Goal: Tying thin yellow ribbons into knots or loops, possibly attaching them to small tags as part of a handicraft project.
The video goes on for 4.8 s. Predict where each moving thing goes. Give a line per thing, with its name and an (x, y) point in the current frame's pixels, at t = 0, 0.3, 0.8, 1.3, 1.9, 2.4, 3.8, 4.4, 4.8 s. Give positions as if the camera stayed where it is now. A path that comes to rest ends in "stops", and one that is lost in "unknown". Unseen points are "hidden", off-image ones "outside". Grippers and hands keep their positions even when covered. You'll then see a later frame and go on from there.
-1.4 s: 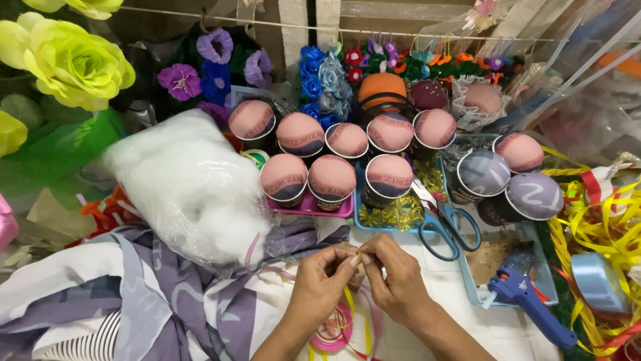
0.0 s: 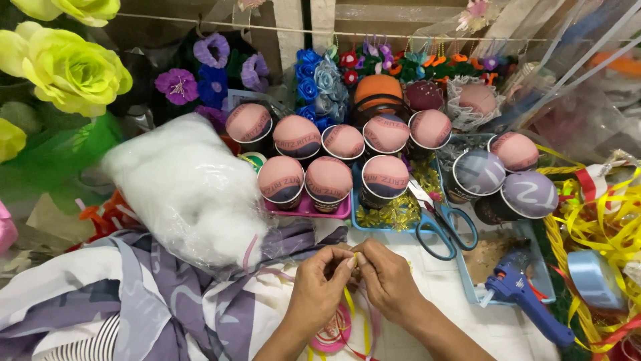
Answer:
thin yellow ribbon: (350, 297) (349, 291) (348, 279) (349, 280) (348, 281) (352, 285) stops

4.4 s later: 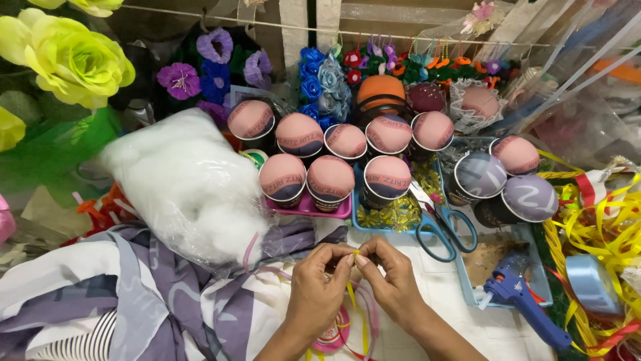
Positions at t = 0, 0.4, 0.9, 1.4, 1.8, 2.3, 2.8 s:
thin yellow ribbon: (352, 288) (350, 289) (350, 289) (348, 288) (345, 285) (343, 278) (347, 277)

